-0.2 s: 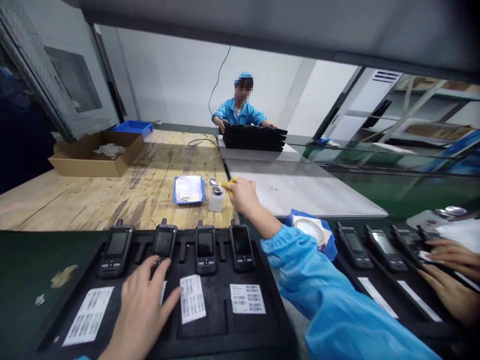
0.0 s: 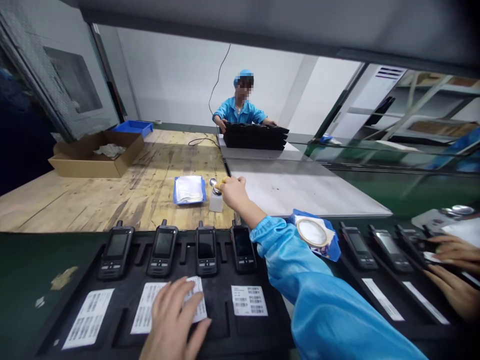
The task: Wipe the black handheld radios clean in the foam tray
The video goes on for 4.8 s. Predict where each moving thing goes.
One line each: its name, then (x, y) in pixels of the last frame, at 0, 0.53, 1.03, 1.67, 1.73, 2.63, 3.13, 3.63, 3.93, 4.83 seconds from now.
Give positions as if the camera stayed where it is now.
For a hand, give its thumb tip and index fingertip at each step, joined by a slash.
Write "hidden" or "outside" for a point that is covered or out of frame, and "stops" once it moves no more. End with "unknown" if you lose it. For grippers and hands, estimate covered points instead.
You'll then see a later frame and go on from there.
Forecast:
small white cleaning wipe: (217, 187) (245, 222) (245, 252) (254, 261) (253, 264) (246, 252) (247, 270) (252, 252) (252, 240) (203, 231)
left hand: (198, 312)/(202, 297) outside/(265, 295) (287, 353)/(260, 289) (284, 347)/(262, 291) (284, 347)/(262, 291) (270, 322)/(263, 306) (260, 316)/(261, 304) (268, 321)/(259, 287) (260, 319)/(257, 294) (225, 325)/(220, 290)
right hand: (224, 187)/(218, 192) (258, 222)/(245, 218) (252, 255)/(246, 257) (266, 265)/(255, 269) (265, 264)/(254, 267) (257, 253)/(248, 256) (257, 267)/(250, 269) (263, 255)/(255, 259) (265, 245)/(251, 239) (212, 232)/(207, 234)

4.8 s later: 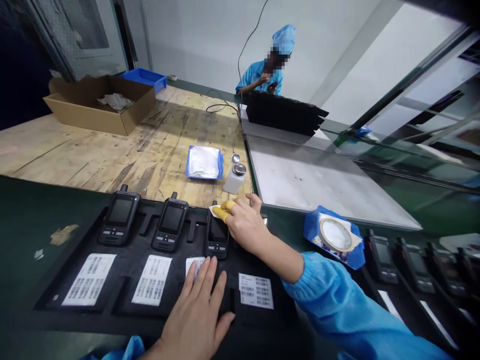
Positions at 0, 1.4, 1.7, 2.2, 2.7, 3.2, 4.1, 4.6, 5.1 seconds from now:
small white cleaning wipe: (215, 210) (213, 232) (221, 218) (214, 211) (217, 246) (210, 257) (165, 239) (156, 246) (165, 251)
left hand: (227, 308)/(226, 274) (228, 310)/(227, 278) (226, 309)/(227, 278) (227, 307)/(227, 278) (226, 308)/(226, 281) (221, 311)/(218, 308) (168, 291)/(168, 274) (165, 294)/(168, 279) (167, 292)/(168, 281)
right hand: (225, 213)/(218, 213) (220, 239)/(217, 241) (228, 232)/(224, 234) (224, 215)/(221, 218) (228, 245)/(220, 246) (218, 268)/(210, 263) (174, 240)/(171, 239) (163, 249)/(165, 250) (175, 256)/(173, 259)

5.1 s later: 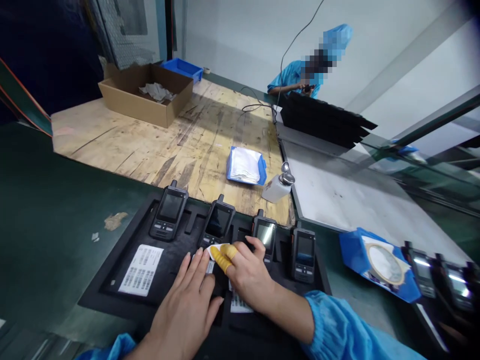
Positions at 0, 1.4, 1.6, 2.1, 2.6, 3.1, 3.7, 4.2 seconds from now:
small white cleaning wipe: (213, 250) (205, 243) (204, 248) (204, 243) (166, 219) (156, 230) (167, 245) (173, 197)
left hand: (215, 293)/(215, 281) (209, 293)/(212, 295) (188, 298)/(196, 307) (159, 281)/(162, 273) (174, 282)/(169, 262) stops
right hand: (226, 258)/(219, 259) (213, 255)/(210, 258) (220, 252)/(213, 253) (215, 251)/(211, 256) (173, 228)/(174, 231) (163, 233)/(164, 233) (178, 247)/(176, 250) (181, 201)/(185, 207)

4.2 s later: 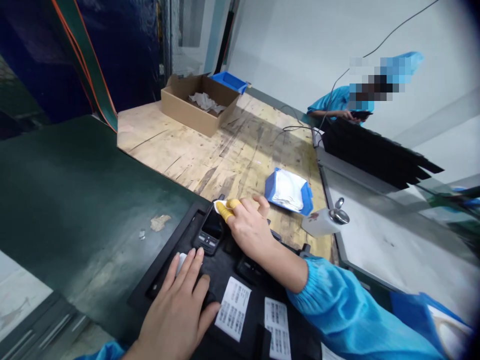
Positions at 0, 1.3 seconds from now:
small white cleaning wipe: (219, 206) (205, 216)
left hand: (215, 298)/(210, 278) (193, 292)/(198, 295)
right hand: (228, 212)/(229, 219) (212, 227)/(213, 235)

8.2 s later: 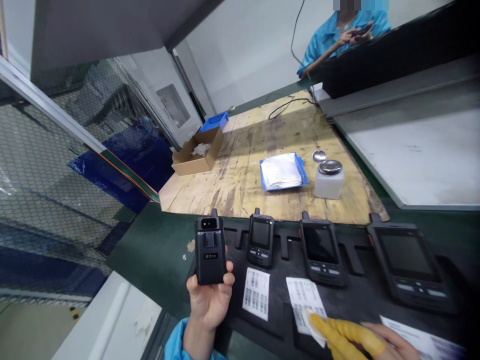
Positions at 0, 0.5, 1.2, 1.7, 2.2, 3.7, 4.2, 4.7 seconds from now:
black handheld radio: (211, 249) (215, 250) (242, 284) (266, 308) (255, 302) hidden (245, 295) (247, 295)
small white cleaning wipe: hidden hidden (316, 291) (294, 274) (291, 301) (358, 158) (326, 161) (265, 258)
left hand: (199, 277)/(223, 247) (216, 279)/(206, 249) (223, 306)/(249, 295) (245, 332)/(277, 328) (234, 323)/(266, 323) unknown

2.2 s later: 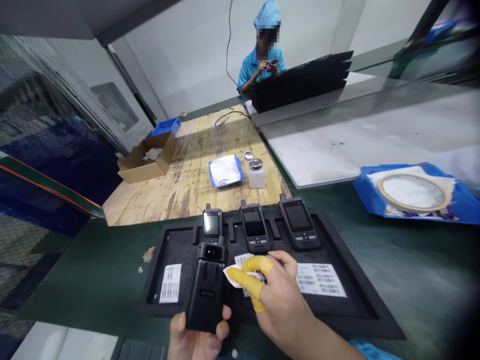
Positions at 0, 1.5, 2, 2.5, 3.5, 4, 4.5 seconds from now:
black handheld radio: (207, 288) hidden (199, 287) (202, 286) (198, 283) (204, 304) (210, 325)
small white cleaning wipe: (232, 275) (269, 160) (253, 163) (212, 247) (259, 303) (265, 266) (255, 166)
right hand: (259, 283)/(231, 274) (280, 164)/(272, 167) (263, 164)/(258, 171) (235, 251)/(210, 247) (282, 310)/(261, 301) (291, 268)/(270, 260) (262, 164)/(263, 171)

